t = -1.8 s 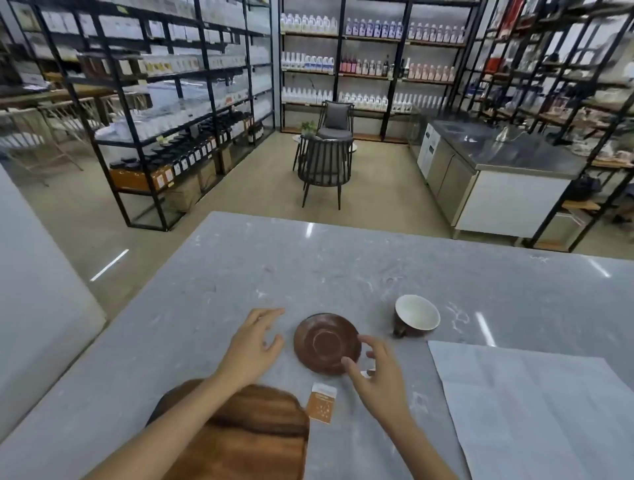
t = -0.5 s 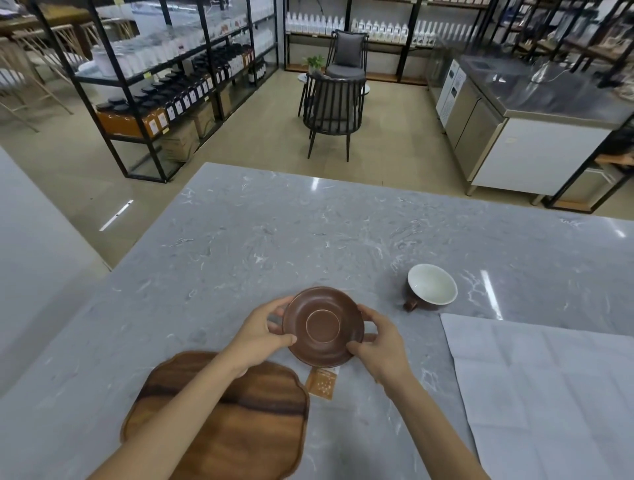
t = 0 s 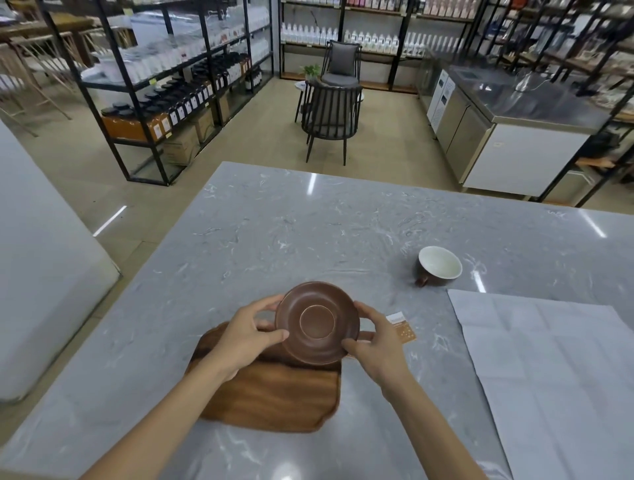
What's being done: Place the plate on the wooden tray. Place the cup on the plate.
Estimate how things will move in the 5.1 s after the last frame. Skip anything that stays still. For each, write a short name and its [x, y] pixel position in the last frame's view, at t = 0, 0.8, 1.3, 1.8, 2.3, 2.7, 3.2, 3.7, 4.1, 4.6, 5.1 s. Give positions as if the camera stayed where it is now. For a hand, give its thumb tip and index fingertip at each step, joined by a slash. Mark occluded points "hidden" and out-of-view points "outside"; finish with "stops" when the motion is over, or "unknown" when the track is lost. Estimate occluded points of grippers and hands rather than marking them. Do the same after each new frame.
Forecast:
brown saucer plate: [317, 322] [280, 366] [281, 366] [281, 368] [280, 368] [282, 377] stops
brown cup with white interior: [438, 266] [438, 266] [438, 266] [438, 266] [438, 266] [438, 266] [438, 266] [439, 265] [437, 266] [412, 265] [361, 296]
left hand: [289, 333]/[286, 294] [242, 377]/[242, 342] [244, 387]/[237, 346] [241, 386]/[236, 346] [251, 349]/[244, 326] [341, 281]/[341, 268] [417, 247]/[415, 238] [428, 261]/[432, 254] [428, 265]/[428, 250] [404, 269]/[397, 247] [350, 304]/[342, 275]
right hand: [346, 346]/[352, 303] [304, 394]/[305, 367] [295, 402]/[316, 365] [292, 403]/[315, 366] [321, 384]/[335, 363] [425, 317]/[426, 308] [435, 276]/[427, 278] [424, 278]/[410, 278] [429, 284]/[416, 284] [408, 291]/[396, 296] [356, 328]/[344, 338]

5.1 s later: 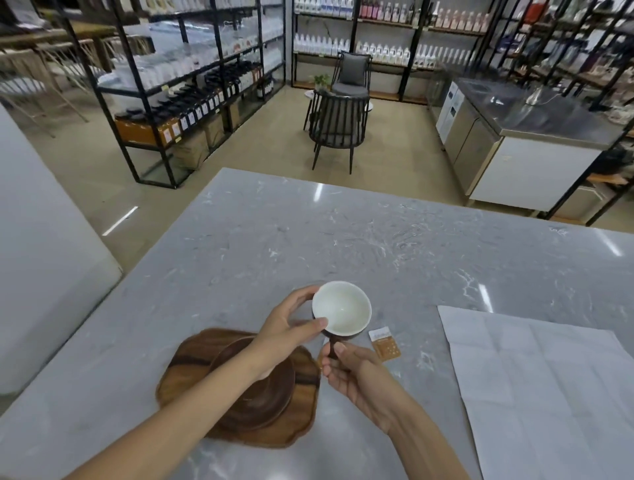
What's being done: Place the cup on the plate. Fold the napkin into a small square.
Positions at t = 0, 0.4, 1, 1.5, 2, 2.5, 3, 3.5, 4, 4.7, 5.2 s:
brown cup with white interior: [341, 310] [281, 340] [250, 368] [250, 370] stops
white napkin: [545, 398] [545, 398] [545, 398] [545, 398] [545, 398] [545, 398] [545, 398] [545, 398] [545, 398] [519, 422] [518, 423]
left hand: [328, 317]/[322, 288] [262, 356]/[257, 321] [229, 387]/[227, 348] [226, 386]/[226, 348] [224, 382]/[226, 345] [224, 384]/[226, 346] [222, 373]/[222, 324] [394, 451]/[408, 415] outside outside outside
right hand: [333, 343]/[319, 352] [273, 381]/[254, 396] [237, 412]/[215, 428] [260, 400]/[252, 428] [269, 390]/[273, 361] [267, 389]/[272, 362] [307, 404]/[314, 378] [475, 461]/[473, 433] outside outside outside

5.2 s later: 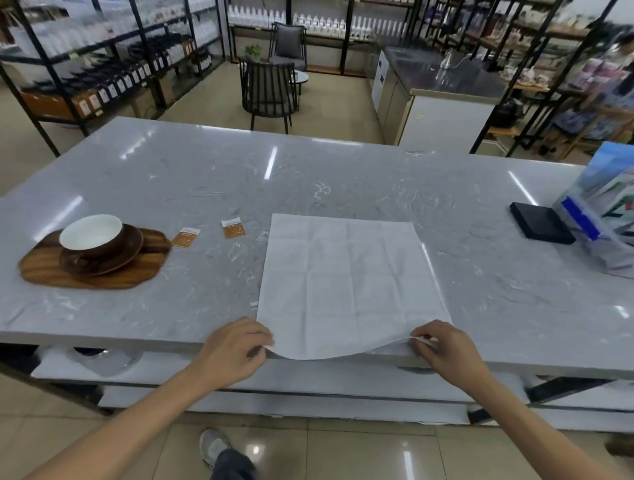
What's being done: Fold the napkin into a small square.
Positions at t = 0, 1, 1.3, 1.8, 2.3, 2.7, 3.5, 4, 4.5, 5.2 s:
white napkin: [347, 282] [351, 244] [344, 259] [343, 270] [338, 268] [336, 257] [350, 168] [358, 175] [357, 195] [352, 267]
left hand: [262, 349]/[272, 347] [273, 197]/[280, 194] [279, 209]/[283, 209] [279, 217]/[280, 213] [271, 218]/[273, 213] [277, 207]/[276, 207] [268, 134]/[267, 126] [278, 137]/[278, 134] [277, 186]/[280, 185] [293, 277]/[290, 284]
right hand: [417, 343]/[414, 340] [453, 218]/[451, 213] [422, 221]/[421, 217] [412, 232]/[413, 227] [408, 232]/[408, 230] [404, 220]/[401, 218] [442, 139]/[439, 140] [455, 137]/[449, 138] [444, 197]/[443, 197] [424, 280]/[422, 282]

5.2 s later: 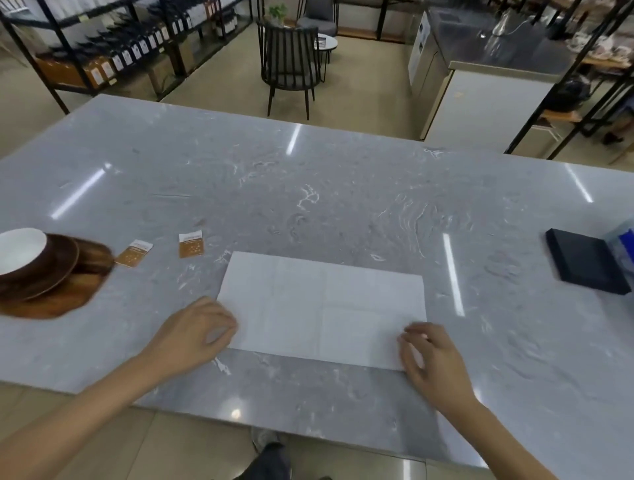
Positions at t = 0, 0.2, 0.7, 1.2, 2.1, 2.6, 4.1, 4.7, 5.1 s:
white napkin: [321, 309] [322, 310] [324, 312] [321, 308] [332, 324] [349, 281] [322, 289] stops
left hand: [232, 331]/[235, 332] [294, 286]/[297, 272] [261, 280]/[251, 254] [263, 278]/[254, 251] [409, 289]/[406, 275] [385, 188]/[385, 185] [259, 304]/[266, 301] [260, 286]/[266, 285] [259, 291]/[264, 295]
right hand: [405, 344]/[404, 343] [311, 302]/[314, 277] [403, 289]/[410, 268] [420, 331]/[436, 317] [429, 368]/[432, 371] [464, 233]/[459, 232] [343, 353]/[337, 348] [358, 339]/[353, 327] [347, 357]/[340, 347]

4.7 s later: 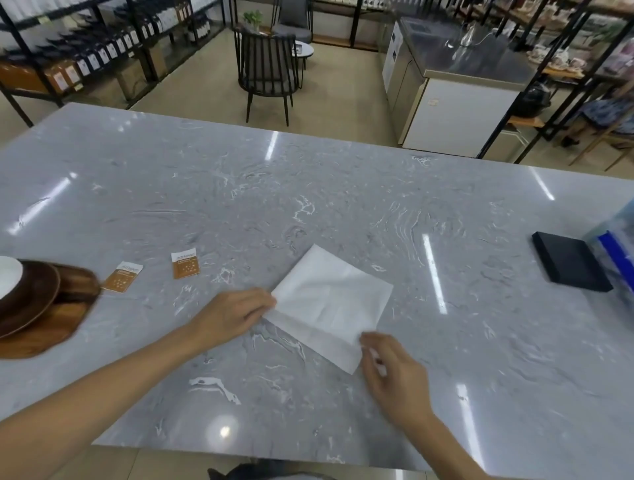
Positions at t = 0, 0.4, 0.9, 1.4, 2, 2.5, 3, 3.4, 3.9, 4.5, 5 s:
white napkin: [329, 307] [328, 306] [327, 298] [326, 309] [326, 315] [323, 321] [331, 278] [323, 252] [319, 264] [318, 271] [314, 278]
left hand: [267, 307]/[271, 304] [265, 312]/[269, 315] [300, 295]/[307, 290] [310, 272]/[308, 247] [360, 269]/[369, 261] [378, 292]/[386, 293] [350, 228]/[353, 227] [293, 209]/[298, 210] [269, 257]/[274, 257] [315, 253]/[318, 232] [310, 245]/[317, 223]
right hand: [370, 355]/[366, 344] [360, 374]/[352, 365] [340, 321]/[337, 304] [369, 298]/[384, 276] [380, 292]/[405, 272] [352, 336]/[392, 320] [383, 296]/[388, 302] [372, 241]/[372, 239] [354, 298]/[348, 289] [328, 264]/[337, 245] [326, 283]/[342, 269]

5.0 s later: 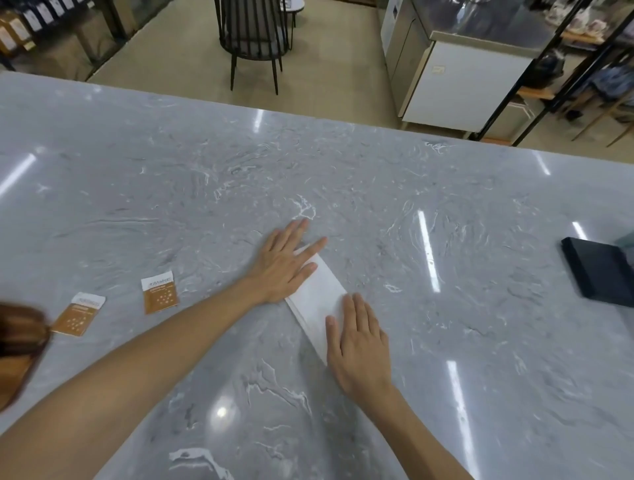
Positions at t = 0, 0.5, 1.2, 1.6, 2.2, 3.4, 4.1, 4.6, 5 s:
white napkin: [317, 302] [313, 313] [309, 308] [310, 334] [310, 333] [314, 334] [315, 349] [320, 363] [322, 367]
left hand: [312, 263]/[320, 235] [289, 275]/[279, 251] [286, 265]/[288, 251] [291, 319]/[299, 310] [297, 371]/[301, 363] [303, 338]/[291, 291] [295, 353]/[307, 341] [302, 385]/[303, 347] [316, 369]/[316, 355]
right hand: [334, 318]/[352, 294] [328, 263]/[343, 254] [311, 266]/[304, 248] [339, 312]/[331, 297] [341, 364]/[335, 351] [323, 327]/[323, 285] [335, 339]/[328, 330] [334, 385]/[331, 340] [341, 375]/[334, 340]

